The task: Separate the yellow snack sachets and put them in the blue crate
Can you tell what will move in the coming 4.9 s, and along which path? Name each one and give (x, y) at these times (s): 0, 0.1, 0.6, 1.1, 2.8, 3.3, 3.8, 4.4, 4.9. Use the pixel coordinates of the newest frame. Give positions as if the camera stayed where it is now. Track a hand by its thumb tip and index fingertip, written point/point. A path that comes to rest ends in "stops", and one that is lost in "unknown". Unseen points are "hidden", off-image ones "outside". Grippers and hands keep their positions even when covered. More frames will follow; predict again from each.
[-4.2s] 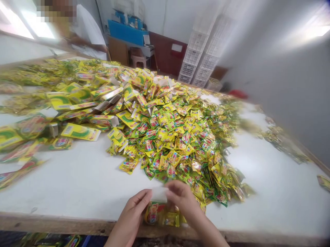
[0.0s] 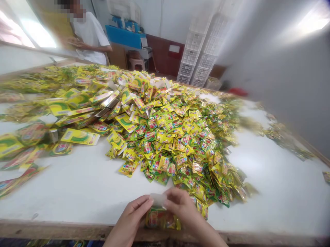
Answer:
small yellow-green carton: (80, 137) (80, 137) (80, 137) (80, 137) (80, 133) (154, 207) (157, 212) stops
bunch of yellow snack sachets: hidden hidden hidden hidden (165, 177) (157, 184) (158, 192) hidden hidden
left hand: (152, 199)/(159, 195) (156, 203)/(160, 194) (151, 196)/(155, 189) (154, 209)/(161, 198) (81, 138)/(84, 131) (161, 197)/(161, 189) (160, 204)/(163, 195) (156, 206)/(162, 202) (152, 200)/(154, 193)
right hand: (163, 200)/(162, 197) (161, 203)/(159, 200) (155, 196)/(155, 195) (164, 208)/(158, 205) (171, 181)/(167, 182) (161, 187)/(159, 180) (165, 193)/(160, 189) (162, 208)/(164, 202) (159, 200)/(155, 197)

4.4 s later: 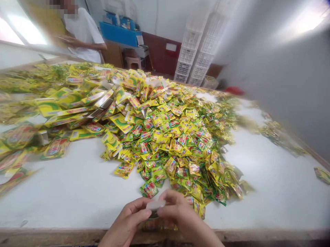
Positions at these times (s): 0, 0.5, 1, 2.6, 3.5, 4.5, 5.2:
small yellow-green carton: (13, 162) (13, 162) (13, 162) outside (155, 201) (152, 207) (153, 214)
left hand: (153, 208)/(158, 205) (148, 203)/(151, 195) (149, 208)/(153, 205) (18, 159)/outside (162, 199)/(155, 180) (160, 208)/(161, 196) (149, 202)/(152, 194)
right hand: (159, 211)/(161, 204) (156, 203)/(152, 199) (155, 208)/(153, 204) (167, 188)/(166, 187) (162, 188)/(162, 182) (156, 210)/(155, 217) (156, 201)/(155, 196)

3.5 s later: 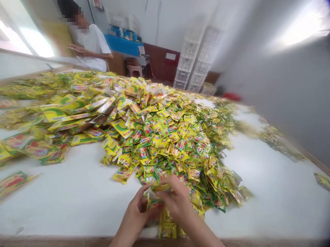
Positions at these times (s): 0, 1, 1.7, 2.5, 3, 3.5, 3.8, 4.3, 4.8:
small yellow-green carton: (153, 206) (150, 211) (151, 219) (152, 224) hidden hidden hidden hidden hidden
small yellow-green carton: hidden hidden hidden hidden hidden hidden (89, 121) (148, 213) (151, 222)
bunch of yellow snack sachets: hidden hidden hidden hidden (184, 145) (173, 151) (178, 163) (145, 188) hidden
left hand: (160, 204)/(154, 184) (158, 213)/(159, 201) (148, 207)/(151, 199) (149, 223)/(157, 213) unknown
right hand: (161, 192)/(161, 187) (154, 215)/(153, 222) (155, 205)/(154, 201) (158, 226)/(152, 221) (181, 142)/(186, 141) (172, 152)/(174, 148) (175, 164)/(176, 160) (149, 190)/(144, 183) unknown

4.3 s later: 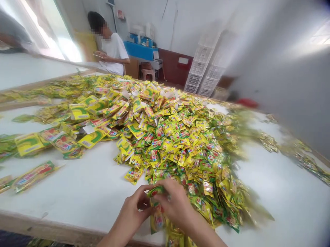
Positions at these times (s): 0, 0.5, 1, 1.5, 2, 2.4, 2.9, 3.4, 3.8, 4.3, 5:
small yellow-green carton: (156, 217) (160, 227) (161, 223) (160, 226) (159, 226) (159, 225) hidden hidden hidden hidden hidden
bunch of yellow snack sachets: hidden hidden hidden hidden hidden hidden (175, 175) (166, 201) (164, 199) (162, 200) (173, 194)
left hand: (156, 206)/(155, 190) (163, 218)/(164, 205) (161, 219)/(165, 210) (158, 217)/(164, 199) (157, 215)/(159, 211) (154, 227)/(161, 219) unknown

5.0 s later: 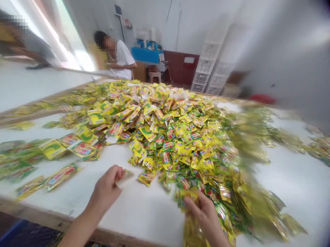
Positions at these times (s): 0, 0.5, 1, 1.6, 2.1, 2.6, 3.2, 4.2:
small yellow-green carton: (123, 178) (170, 203) (175, 204) (180, 227) (179, 224) (182, 225) (181, 227) (181, 231)
bunch of yellow snack sachets: (188, 197) (192, 185) (182, 194) hidden hidden hidden hidden hidden
left hand: (123, 178)/(120, 177) (159, 213)/(176, 193) (176, 207)/(172, 195) (186, 223)/(184, 215) (186, 225)/(184, 216) (177, 207)/(184, 207) (179, 205)/(180, 201) (182, 218)/(182, 214)
right hand: (185, 197)/(186, 202) (190, 183)/(191, 188) (185, 197)/(189, 202) (179, 216)/(181, 221) (179, 223)/(181, 214) (190, 202)/(188, 202) (182, 205)/(182, 204) (188, 215)/(187, 213)

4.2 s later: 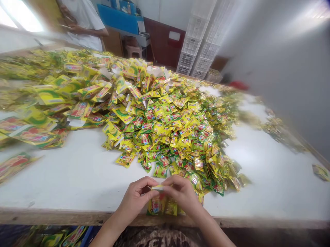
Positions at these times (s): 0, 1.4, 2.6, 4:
small yellow-green carton: (157, 201) (160, 193) (148, 190) hidden
left hand: (158, 191)/(159, 187) (164, 191)/(165, 182) (150, 178)/(150, 170) (111, 176)/(109, 174)
right hand: (163, 188)/(163, 186) (168, 184)/(167, 184) (162, 199)/(162, 198) (166, 169)/(158, 160)

